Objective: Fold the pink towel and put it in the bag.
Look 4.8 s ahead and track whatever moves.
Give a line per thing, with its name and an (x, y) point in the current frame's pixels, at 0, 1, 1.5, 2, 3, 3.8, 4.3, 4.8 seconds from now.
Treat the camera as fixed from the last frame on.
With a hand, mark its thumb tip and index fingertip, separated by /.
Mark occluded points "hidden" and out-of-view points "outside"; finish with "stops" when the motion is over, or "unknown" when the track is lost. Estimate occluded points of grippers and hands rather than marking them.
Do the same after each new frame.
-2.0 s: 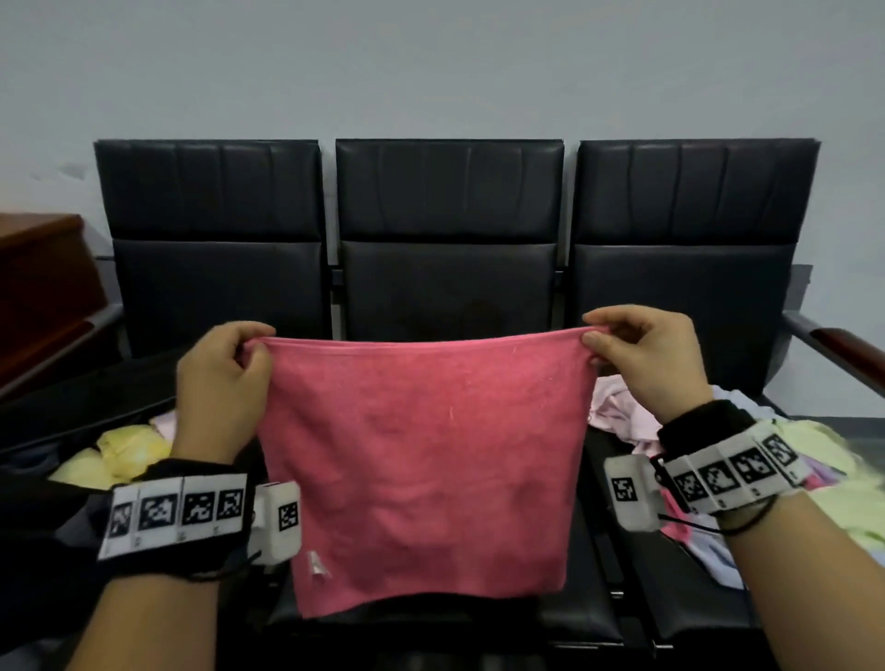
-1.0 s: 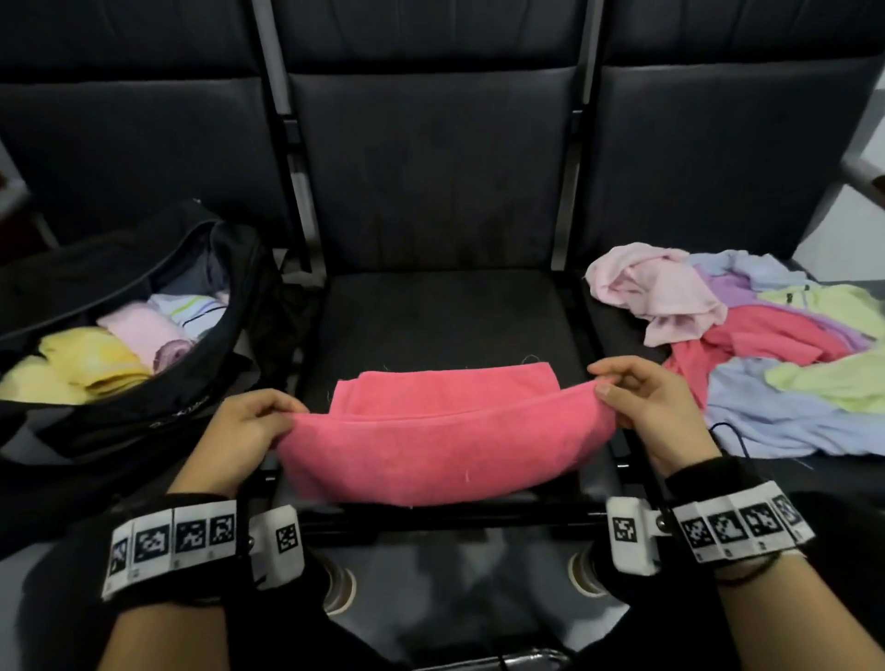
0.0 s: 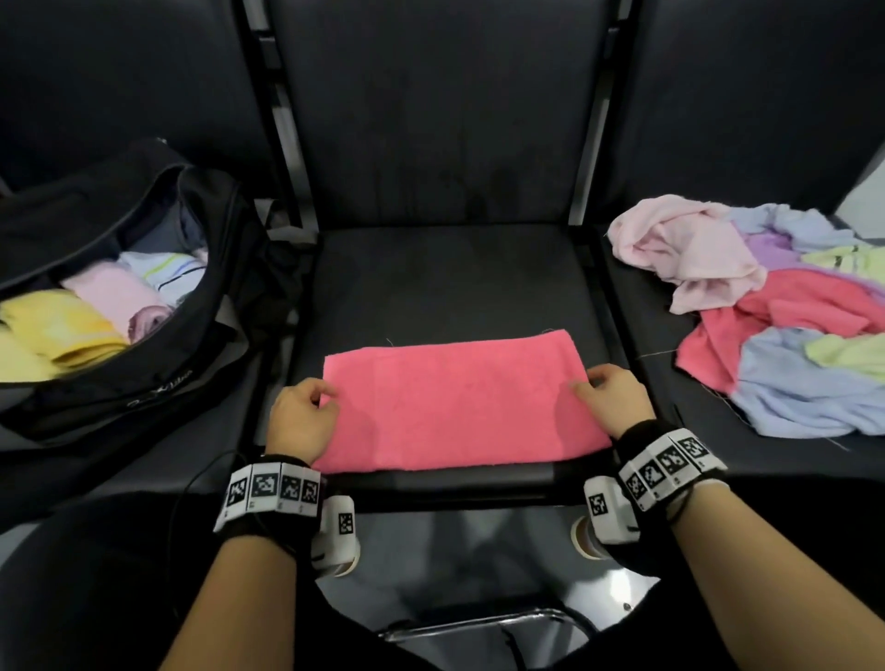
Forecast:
bright pink towel: (456, 404) (412, 415) (413, 403) (412, 406) (419, 395) (439, 398) (452, 418) (452, 427)
left hand: (329, 406)/(338, 394) (372, 400)/(366, 383) (361, 418)/(370, 363) (343, 433)/(357, 382) (395, 434)/(407, 425) (391, 427)/(388, 414) (401, 406)/(396, 411) (397, 414)/(393, 400)
right hand: (574, 384)/(579, 386) (431, 402)/(425, 370) (469, 417)/(451, 406) (453, 449)/(423, 435) (479, 432)/(452, 409) (493, 404)/(500, 402) (503, 398)/(515, 401) (490, 415)/(500, 402)

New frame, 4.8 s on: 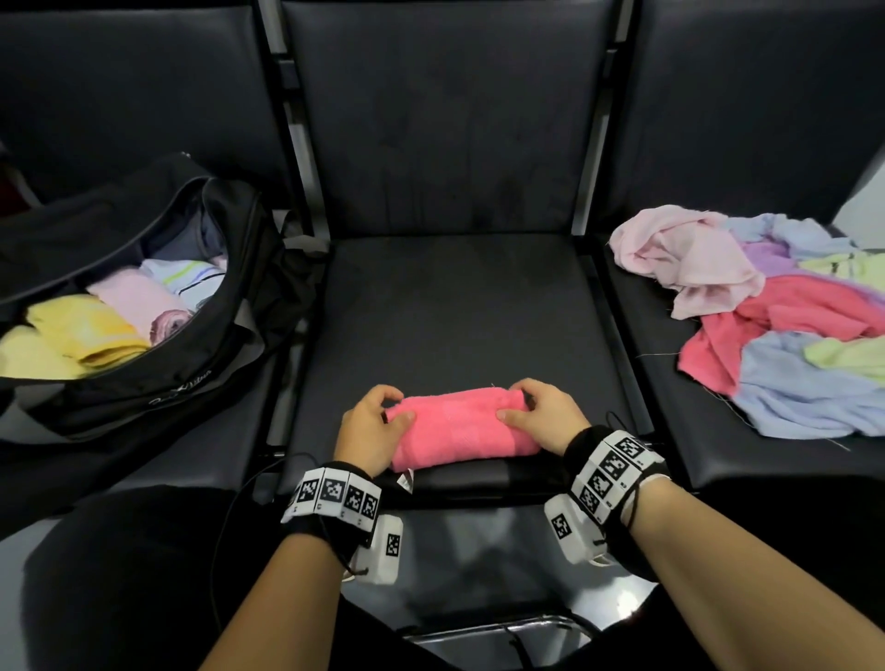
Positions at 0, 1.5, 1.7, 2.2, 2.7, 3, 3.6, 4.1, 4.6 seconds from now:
bright pink towel: (460, 426) (254, 334) (197, 295) (195, 296) (193, 267) (190, 260) (231, 245) (217, 248) (200, 252)
black duffel bag: (135, 321) (135, 321) (135, 321) (135, 321) (16, 354) (23, 339) (104, 359) (140, 315) (140, 315)
left hand: (407, 413)/(403, 400) (242, 326)/(227, 307) (196, 310)/(163, 278) (173, 292)/(158, 297) (155, 262)/(130, 255) (172, 259)/(166, 253) (214, 256)/(218, 238) (187, 189)/(194, 176) (575, 243)/(592, 234)
right hand: (497, 415)/(507, 402) (265, 342)/(256, 315) (203, 294)/(199, 271) (212, 218)/(222, 200) (217, 188)/(232, 191) (171, 111)/(169, 117) (198, 133)/(195, 136) (253, 162)/(248, 150) (655, 268)/(652, 244)

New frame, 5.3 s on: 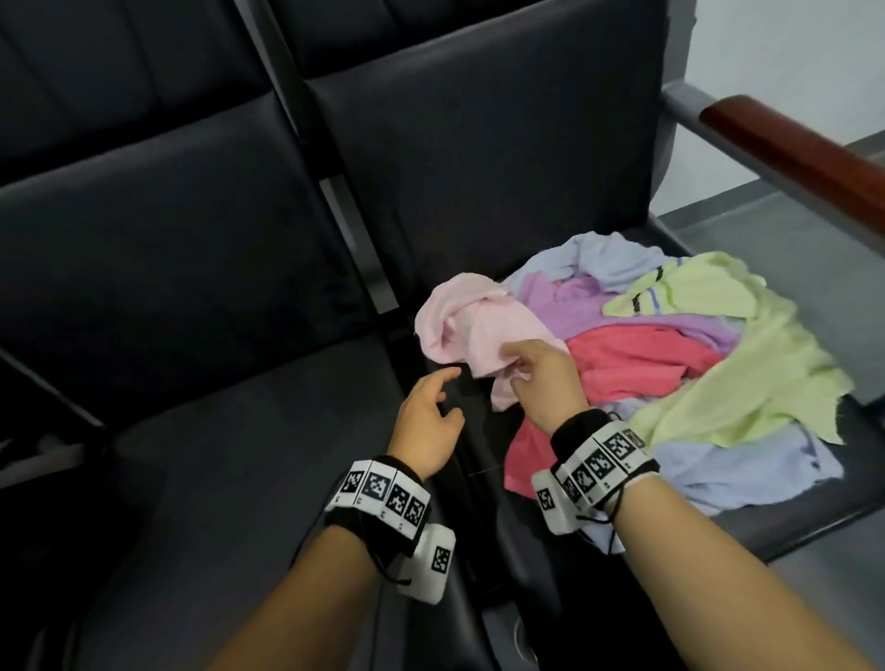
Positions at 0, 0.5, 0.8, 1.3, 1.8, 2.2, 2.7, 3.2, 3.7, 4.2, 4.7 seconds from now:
pale pink towel: (481, 327) (436, 348) (364, 466) (270, 558) (249, 588) (323, 568) (241, 629) (247, 617) (317, 651) (255, 621) (235, 642)
left hand: (455, 409)/(459, 368) (421, 466)/(423, 444) (170, 623)/(193, 630) outside outside outside outside outside outside outside outside
right hand: (526, 376)/(505, 350) (391, 472)/(387, 477) (174, 631)/(190, 646) outside outside outside outside outside outside outside (297, 650)/(291, 660)

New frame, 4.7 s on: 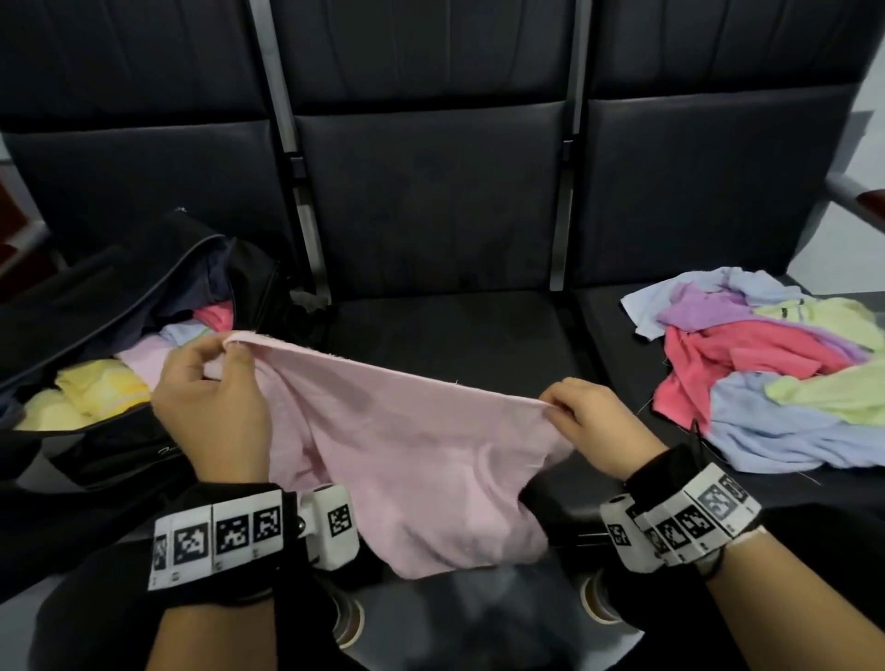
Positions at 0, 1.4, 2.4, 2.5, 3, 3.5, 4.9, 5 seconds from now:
pale pink towel: (415, 457) (457, 486) (401, 439) (390, 440) (376, 439) (394, 366) (431, 260) (436, 301)
left hand: (228, 342)/(237, 338) (462, 394)/(471, 385) (315, 347)/(330, 330) (294, 344)/(309, 325) (235, 348)/(250, 327) (164, 282)/(181, 259) (205, 239)/(216, 220) (232, 300)/(247, 288)
right hand: (545, 411)/(540, 416) (458, 394)/(471, 405) (522, 478)/(543, 471) (525, 474)/(538, 462) (539, 403)/(536, 402) (593, 256)/(585, 257) (661, 184)/(670, 154) (636, 254)/(646, 229)

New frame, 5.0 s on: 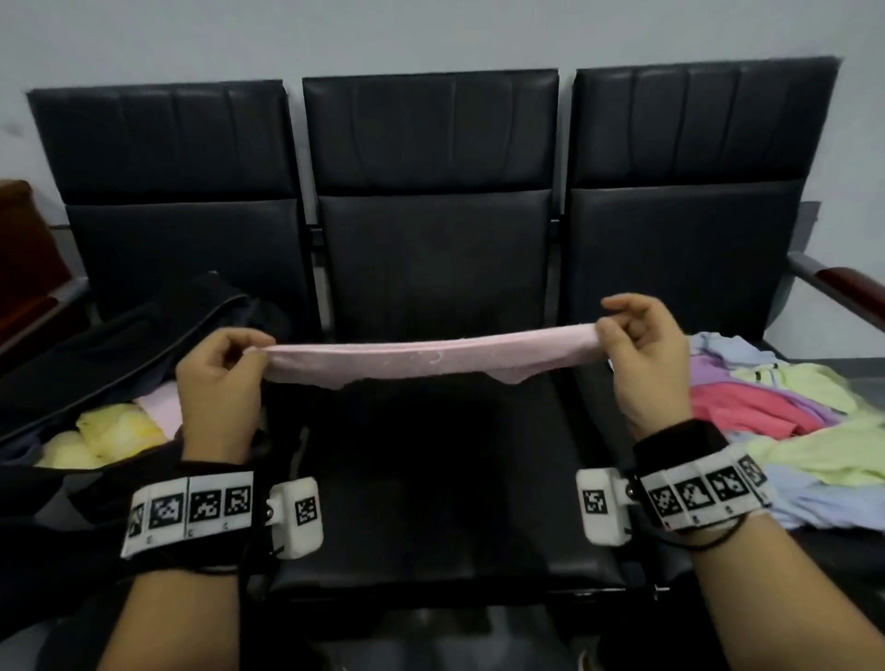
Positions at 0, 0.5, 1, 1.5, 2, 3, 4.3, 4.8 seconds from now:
pale pink towel: (431, 360) (447, 515) (450, 501) (448, 502) (449, 502) (418, 508) (417, 499) (420, 497)
left hand: (258, 355)/(272, 345) (301, 505)/(313, 506) (327, 446)/(338, 438) (338, 503)/(344, 491) (336, 509)/(344, 497) (381, 504)/(376, 486) (427, 532)/(421, 516) (387, 524)/(408, 519)
right hand: (602, 324)/(606, 304) (585, 460)/(584, 447) (571, 430)/(572, 420) (550, 482)/(561, 472) (550, 495)/(562, 502) (428, 505)/(421, 473) (466, 551)/(442, 544) (468, 560)/(446, 527)

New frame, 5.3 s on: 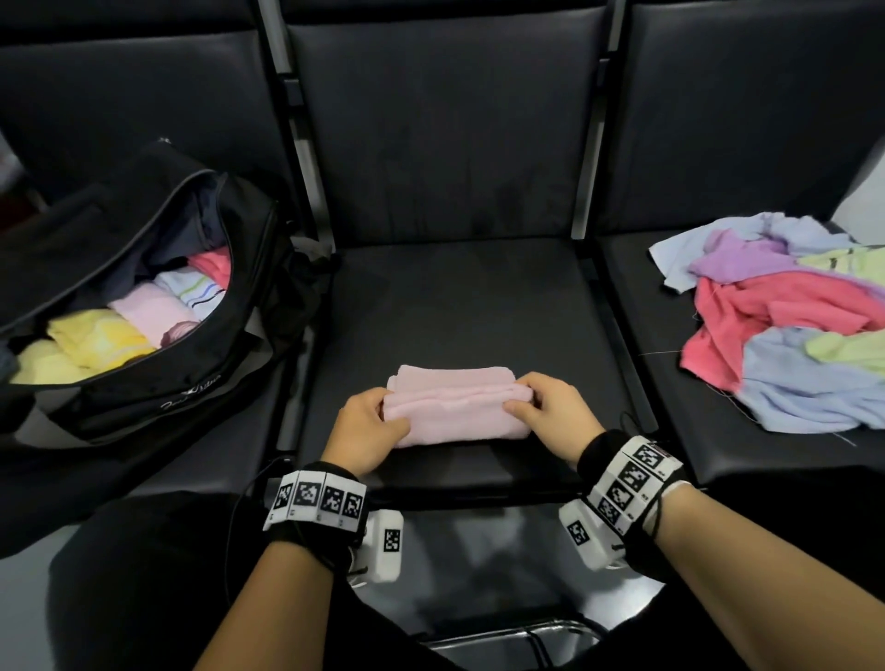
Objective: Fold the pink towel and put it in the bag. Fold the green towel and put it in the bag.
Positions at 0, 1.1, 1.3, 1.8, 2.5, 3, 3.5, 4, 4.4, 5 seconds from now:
pale pink towel: (456, 405) (465, 429) (457, 415) (402, 377) (129, 272) (124, 242) (145, 279) (156, 268) hidden hidden
light green towel: (850, 346) (850, 346) (850, 346) (850, 346) (850, 346) (850, 346) (850, 346) (850, 346) (850, 346) outside
left hand: (399, 427)/(404, 416) (407, 421)/(397, 406) (438, 411)/(433, 347) (420, 379)/(415, 346) (139, 275)/(144, 277) (143, 255)/(163, 259) (165, 290)/(139, 287) (355, 224)/(365, 214) (638, 281)/(655, 276) (712, 321)/(734, 317)
right hand: (510, 404)/(511, 401) (504, 417)/(513, 407) (483, 399)/(481, 377) (408, 324)/(393, 274) (192, 293)/(188, 268) (164, 233)/(155, 221) (207, 300)/(204, 287) (447, 256)/(433, 241) (735, 315)/(718, 291) (832, 345)/(813, 336)

